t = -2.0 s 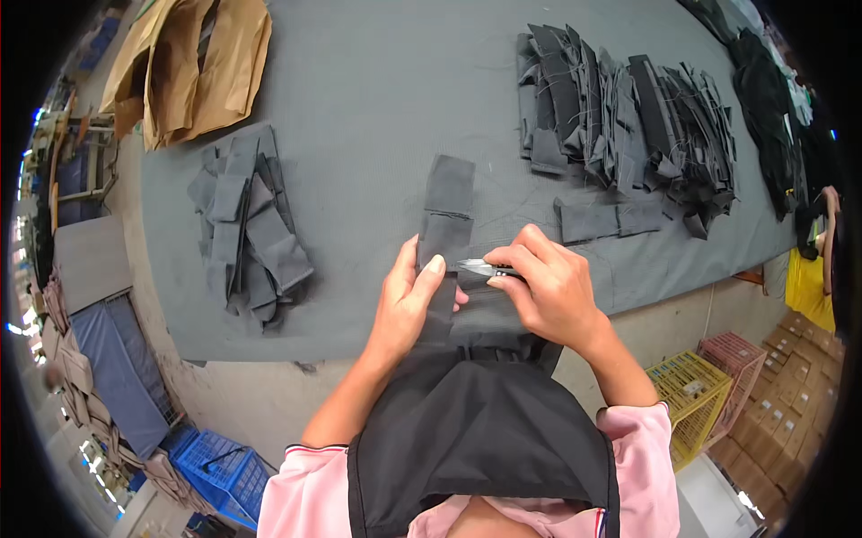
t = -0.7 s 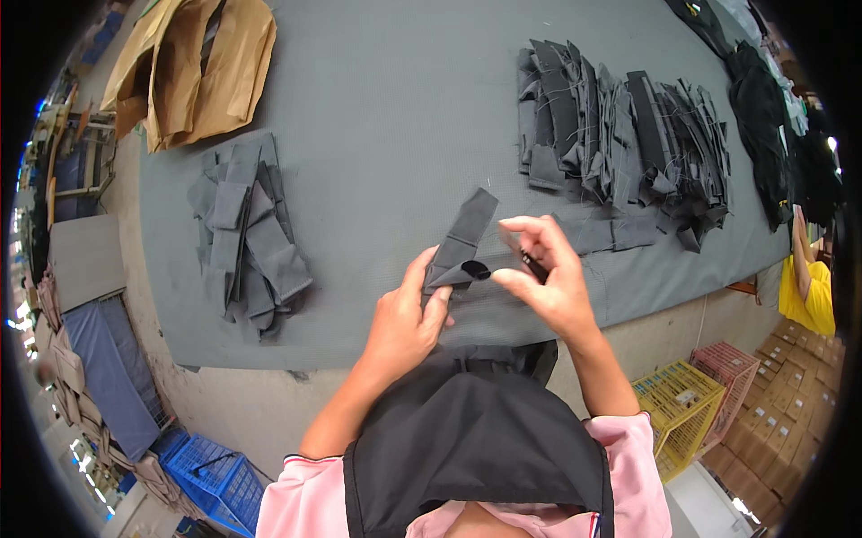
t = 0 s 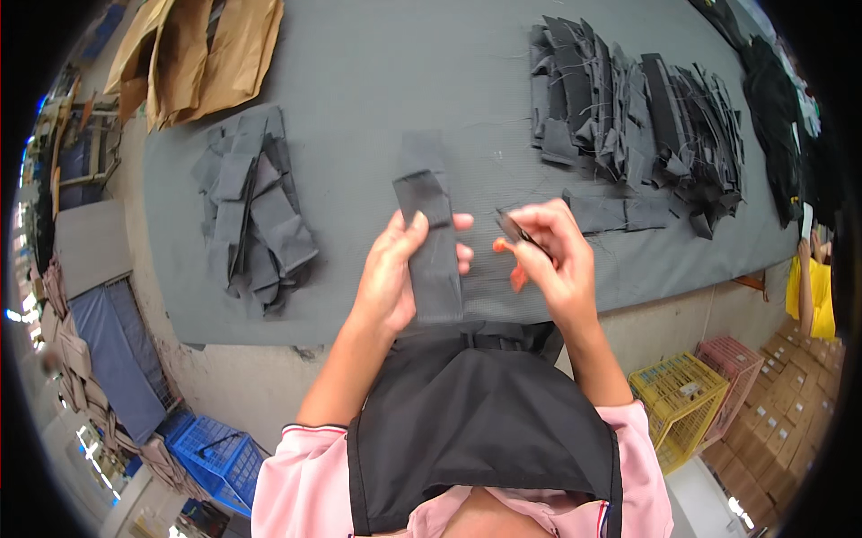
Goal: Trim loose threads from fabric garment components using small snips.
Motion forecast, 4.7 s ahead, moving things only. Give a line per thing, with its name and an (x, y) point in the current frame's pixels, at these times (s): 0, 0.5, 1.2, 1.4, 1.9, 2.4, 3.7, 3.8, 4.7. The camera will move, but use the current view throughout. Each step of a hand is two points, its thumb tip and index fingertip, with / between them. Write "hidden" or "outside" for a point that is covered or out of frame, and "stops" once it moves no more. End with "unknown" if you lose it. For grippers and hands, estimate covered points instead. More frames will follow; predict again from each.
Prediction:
gray fabric strip: (430, 229) (407, 202) (415, 194) (406, 194) (403, 196) (389, 186) (383, 218) (386, 231) (408, 241)
small thread snips with orange cord: (519, 234) (487, 294) (448, 326) (458, 320) (474, 300) (474, 273) (550, 198) (541, 153) (366, 134)
left hand: (421, 211)/(442, 208) (396, 183)/(409, 179) (387, 170)/(426, 171) (377, 167)/(417, 165) (379, 185)/(411, 178) (370, 192)/(383, 165) (364, 208)/(380, 205) (370, 224)/(386, 227) (395, 224)/(411, 228)
right hand: (509, 251)/(514, 222) (486, 303)/(488, 280) (465, 309)/(452, 310) (467, 305)/(451, 304) (444, 308)/(462, 289) (452, 275)/(463, 268) (529, 186)/(521, 171) (501, 135)/(486, 98) (357, 170)/(343, 123)

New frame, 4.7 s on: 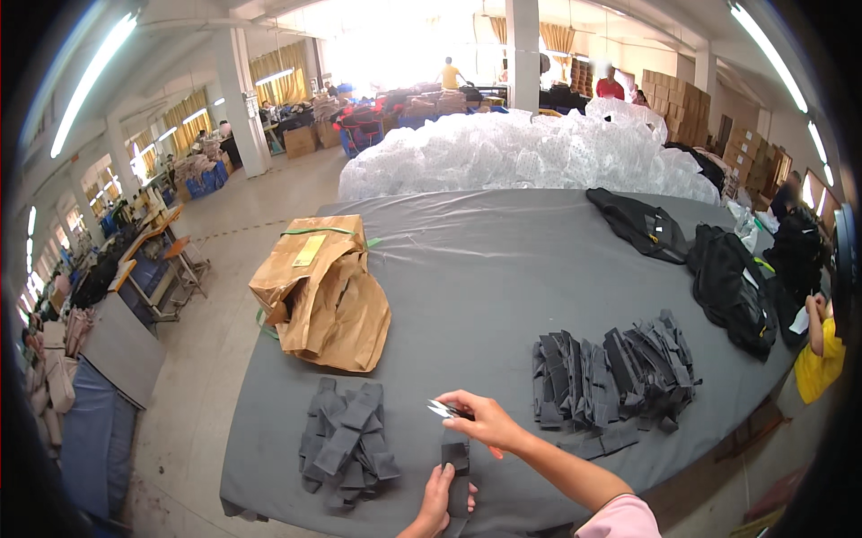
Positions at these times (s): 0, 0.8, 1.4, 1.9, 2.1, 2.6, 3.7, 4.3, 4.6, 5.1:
small thread snips with orange cord: (450, 410) (484, 452) stops
right hand: (444, 426)/(438, 403) (480, 448)/(478, 447) stops

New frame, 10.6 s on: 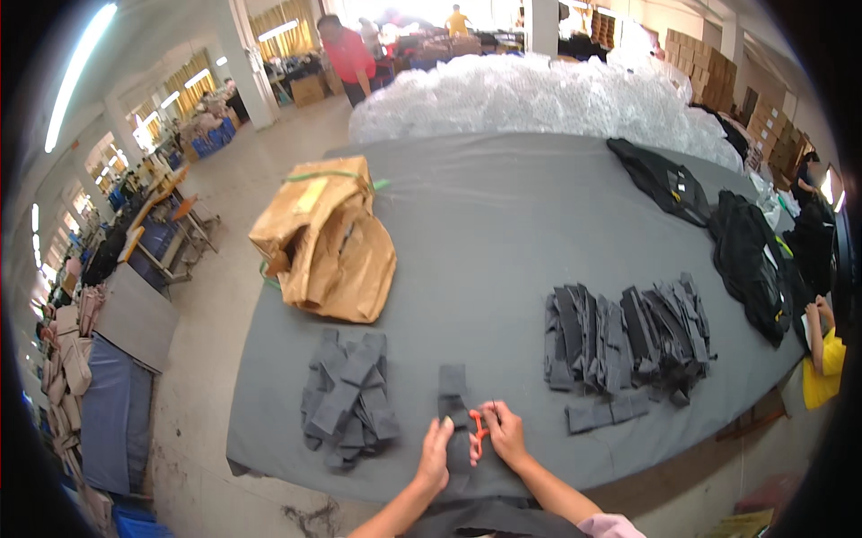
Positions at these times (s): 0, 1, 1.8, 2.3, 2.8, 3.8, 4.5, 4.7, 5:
small thread snips with orange cord: (492, 416) (491, 427) (481, 453) (479, 463) (491, 440) (480, 456) (473, 461) stops
left hand: (449, 419)/(459, 424) (428, 408)/(459, 419) (429, 411)/(451, 421) (438, 414)/(450, 419) (445, 420)/(450, 419) stops
right hand: (487, 408)/(484, 408) (475, 434)/(477, 416) (482, 460)/(481, 444) (489, 472)/(487, 455) (490, 451)/(490, 439) (491, 464)/(487, 449) (481, 469)/(481, 454) stops

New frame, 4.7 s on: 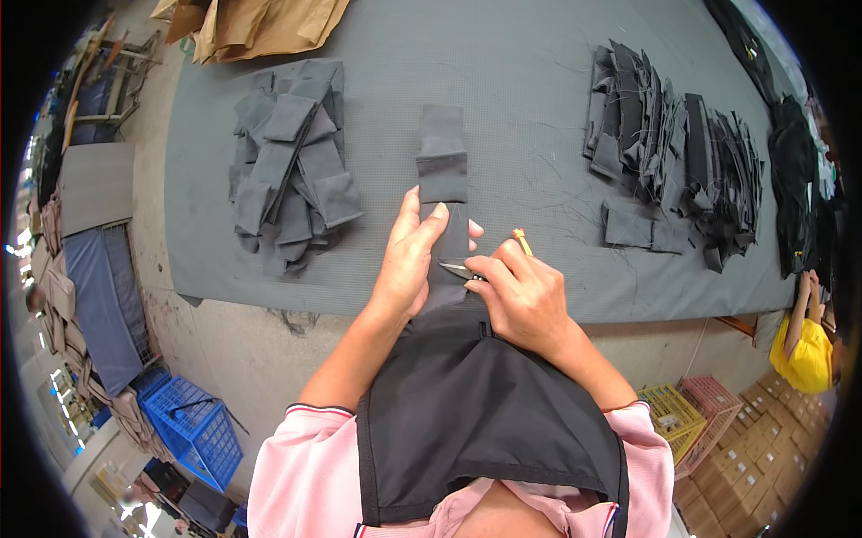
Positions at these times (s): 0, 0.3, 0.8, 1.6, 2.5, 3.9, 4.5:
gray fabric strip: (447, 207) (447, 206) (454, 208) (484, 216) (496, 230) (483, 268) (470, 240)
small thread snips with orange cord: (465, 273) (468, 271) (476, 273) (538, 214) (547, 207) (521, 253) (541, 251)
left hand: (443, 201)/(449, 197) (440, 200)/(449, 199) (446, 204)/(456, 201) (479, 229)/(462, 188) (483, 241)/(469, 226) (506, 275)/(470, 255) (489, 248)/(478, 206)
right hand: (475, 283)/(478, 266) (478, 282)/(482, 266) (486, 280)/(490, 258) (520, 202)/(520, 207) (527, 202)/(542, 199) (501, 246)/(512, 243) (527, 256)/(545, 233)

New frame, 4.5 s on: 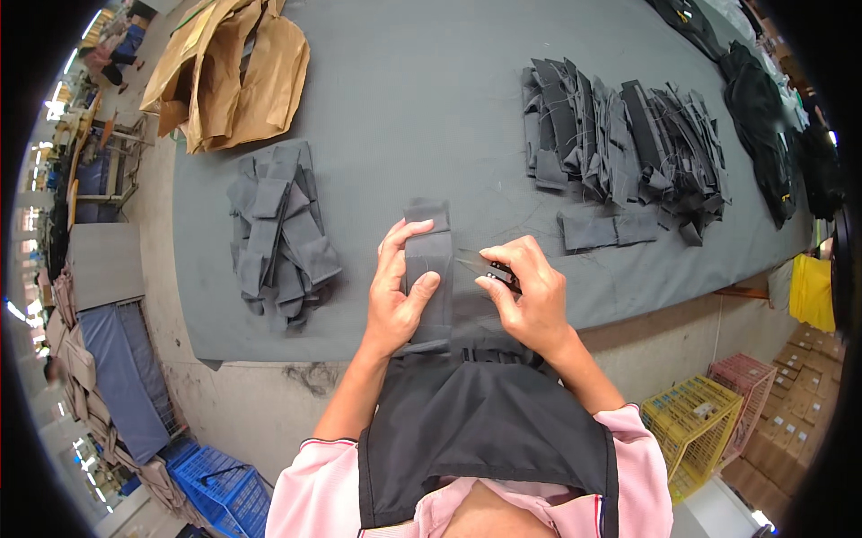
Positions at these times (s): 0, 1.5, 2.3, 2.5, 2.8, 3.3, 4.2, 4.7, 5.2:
gray fabric strip: (428, 274) (441, 286) (434, 284) (430, 276) (430, 271) (435, 255) (445, 256) (441, 247) (447, 257)
small thread snips with orange cord: (493, 270) (473, 282) (479, 284) (495, 269) (490, 274) (459, 349) (488, 259) (508, 246) (487, 249)
left hand: (444, 278)/(432, 244) (459, 294)/(449, 269) (447, 293)/(442, 255) (433, 282)/(421, 271) (424, 246)/(404, 270) (404, 208)/(422, 200) (435, 272)/(450, 247) (448, 250)/(451, 246) (453, 257)/(454, 252)
right hand: (483, 278)/(492, 254) (474, 291)/(480, 270) (450, 296)/(461, 254) (489, 281)/(487, 244) (474, 279)/(472, 268) (468, 334)/(443, 319) (460, 256)/(458, 255) (492, 253)/(505, 231) (480, 256)/(486, 239)

